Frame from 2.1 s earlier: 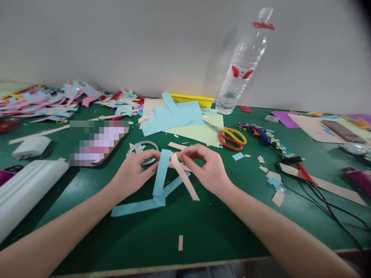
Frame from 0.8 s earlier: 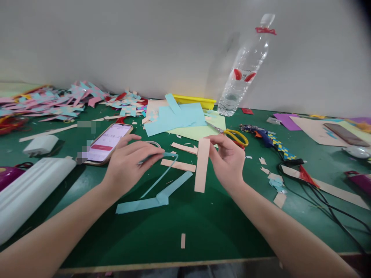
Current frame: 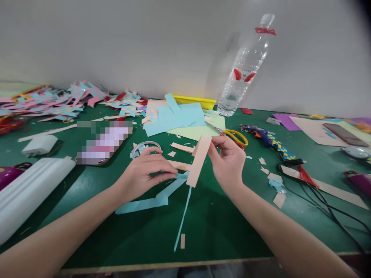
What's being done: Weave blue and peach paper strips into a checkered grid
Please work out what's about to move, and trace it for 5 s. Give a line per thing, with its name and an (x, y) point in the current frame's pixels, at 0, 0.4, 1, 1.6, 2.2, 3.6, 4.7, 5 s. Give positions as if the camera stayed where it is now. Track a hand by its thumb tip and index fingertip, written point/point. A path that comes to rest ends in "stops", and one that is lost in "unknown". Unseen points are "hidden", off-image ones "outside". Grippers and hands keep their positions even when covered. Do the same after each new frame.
folded blue paper strip: (188, 197) (175, 203) (157, 199) (171, 179) (155, 171) (161, 182) (167, 164) (167, 164)
folded peach paper strip: (199, 161) (183, 174) (172, 182) (171, 180) (175, 159) (186, 183) (186, 185) (180, 174)
left hand: (174, 175)/(176, 176) (175, 175)/(175, 179) (164, 162)/(165, 162) (166, 166)/(169, 168) (164, 156)/(163, 157) (160, 153)/(170, 154) (172, 166)/(170, 171) (170, 165)/(169, 168)
right hand: (207, 142)/(205, 143) (196, 153)/(191, 153) (190, 166)/(179, 157) (167, 187)/(176, 154) (182, 168)/(173, 165) (177, 170)/(170, 170) (175, 173)/(170, 174) (176, 177)/(173, 174)

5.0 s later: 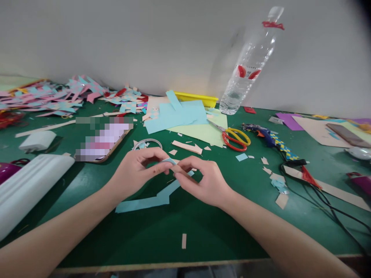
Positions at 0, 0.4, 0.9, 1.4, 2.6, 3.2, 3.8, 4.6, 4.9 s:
folded blue paper strip: (169, 162) (174, 171) (173, 167) (177, 157) (183, 164) (189, 177) (197, 188) (198, 191) (193, 191)
folded peach paper strip: (182, 173) (188, 176) (189, 172) (162, 155) (165, 187) (161, 188) (160, 182) (158, 195) (158, 197)
left hand: (173, 164)/(171, 167) (175, 174)/(176, 172) (174, 173)/(174, 167) (171, 166)/(166, 161) (170, 161)/(165, 174) (177, 172)/(170, 177) (176, 168)/(169, 181) (175, 165)/(175, 169) (176, 170)/(176, 170)
right hand: (178, 176)/(175, 173) (178, 178)/(177, 175) (181, 172)/(177, 171) (190, 161)/(188, 163) (187, 158)/(186, 149) (176, 182)/(175, 192) (177, 167)/(175, 182) (176, 174)/(174, 187) (173, 177)/(177, 193)

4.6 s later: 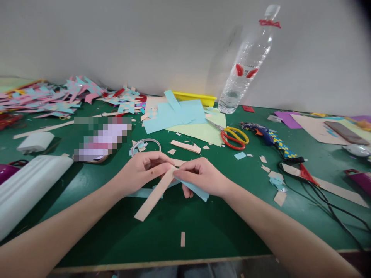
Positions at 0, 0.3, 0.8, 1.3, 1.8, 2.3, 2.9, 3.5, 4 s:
folded blue paper strip: (195, 189) (191, 190) (191, 185) stops
left hand: (172, 164)/(173, 168) (174, 169)/(174, 169) (172, 170)/(174, 171) (172, 173)/(173, 174) (171, 173)/(172, 174) (172, 173)/(173, 173) (173, 172)/(176, 168) stops
right hand: (173, 173)/(172, 186) (170, 176)/(175, 192) (173, 175)/(175, 178) (173, 180)/(175, 179) (173, 178)/(174, 179) (174, 181)/(175, 179) (174, 176)/(177, 178) stops

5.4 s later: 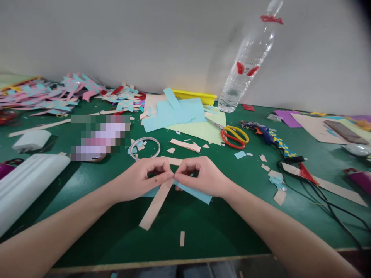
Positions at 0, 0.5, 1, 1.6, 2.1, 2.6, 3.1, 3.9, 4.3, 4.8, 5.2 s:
folded blue paper strip: (194, 192) (190, 188) (191, 186) (175, 158) (173, 158) (169, 168) (167, 171) (170, 179) (170, 181) (170, 181) (169, 184)
folded peach paper strip: (157, 203) (157, 196) (157, 190) (144, 170) (143, 168) (140, 170) (139, 170) (142, 174) stops
folded peach paper strip: (185, 145) (185, 145) (185, 145) (183, 146) (187, 139) (186, 140) (182, 151) (185, 157) (184, 159) stops
left hand: (173, 174)/(164, 183) (173, 171)/(172, 175) (169, 167)/(167, 173) (153, 146)/(154, 148) (153, 146)/(154, 149) (154, 151)/(154, 155) (153, 152)/(155, 154) (158, 157)/(159, 161) stops
right hand: (174, 182)/(177, 183) (174, 178)/(176, 180) (199, 143)/(197, 145) (197, 151)/(196, 149) (201, 144)/(200, 146) (199, 141)/(197, 141) (199, 141)/(198, 145) (199, 141)/(196, 148) (199, 142)/(196, 149) stops

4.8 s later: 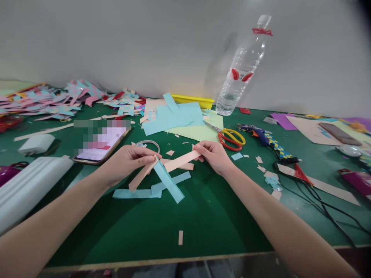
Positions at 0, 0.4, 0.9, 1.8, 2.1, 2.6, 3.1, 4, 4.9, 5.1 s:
folded blue paper strip: (169, 181) (168, 185) (168, 186) (177, 189) (179, 192) (181, 189) (178, 175) (176, 153) (183, 144) (183, 144)
folded peach paper strip: (142, 175) (143, 175) (143, 177) (149, 182) (151, 182) (152, 183) (150, 175) (150, 167) (169, 169) (170, 168)
folded peach paper strip: (182, 161) (182, 161) (181, 166) (169, 175) (165, 181) (162, 189) (161, 184) (162, 173) (184, 162) (180, 160)
left hand: (156, 159)/(160, 161) (157, 161)/(160, 162) (160, 163)/(161, 164) (166, 165)/(169, 168) (169, 167)/(171, 170) (170, 166)/(173, 168) (164, 156)/(165, 159) (156, 143)/(156, 147) (163, 151)/(163, 153) (163, 152)/(162, 156)
right hand: (194, 145)/(192, 152) (195, 146)/(193, 152) (191, 150)/(191, 155) (182, 157)/(182, 162) (179, 161)/(179, 164) (173, 170)/(177, 167) (178, 164)/(178, 156) (164, 185)/(160, 160) (179, 154)/(176, 158) (177, 157)/(174, 162)

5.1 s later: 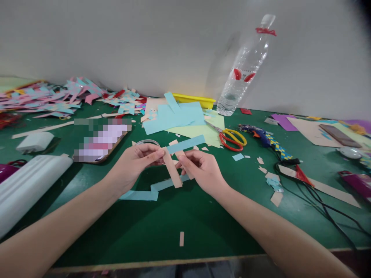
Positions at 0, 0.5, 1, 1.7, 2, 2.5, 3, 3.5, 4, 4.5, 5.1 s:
folded blue paper strip: (185, 144) (189, 148) (188, 146) (191, 150) (192, 152) (191, 154) (192, 155) (191, 154) (193, 156) (211, 141) (205, 145)
folded peach paper strip: (172, 168) (173, 169) (172, 170) (173, 172) (173, 174) (172, 178) (172, 178) (172, 180) (174, 184) (193, 159) (190, 167)
folded peach paper strip: (183, 160) (179, 164) (181, 168) (182, 172) (183, 174) (181, 177) (181, 175) (182, 178) (184, 184) (201, 161) (199, 167)
left hand: (165, 151)/(163, 155) (166, 154)/(165, 158) (168, 156)/(165, 157) (168, 158)/(167, 160) (170, 157)/(167, 159) (169, 159)/(174, 155) (170, 160)/(174, 155) (169, 160)/(173, 155) (172, 161)/(176, 157) (144, 128)/(150, 133) (184, 157)/(182, 150)
right hand: (180, 157)/(176, 162) (177, 163)/(175, 168) (176, 166)/(175, 168) (178, 162)/(176, 160) (178, 162)/(173, 161) (177, 165)/(172, 165) (183, 158)/(179, 154) (181, 160)/(178, 155) (181, 160)/(180, 156) (199, 141)/(200, 139) (194, 147)/(193, 145)

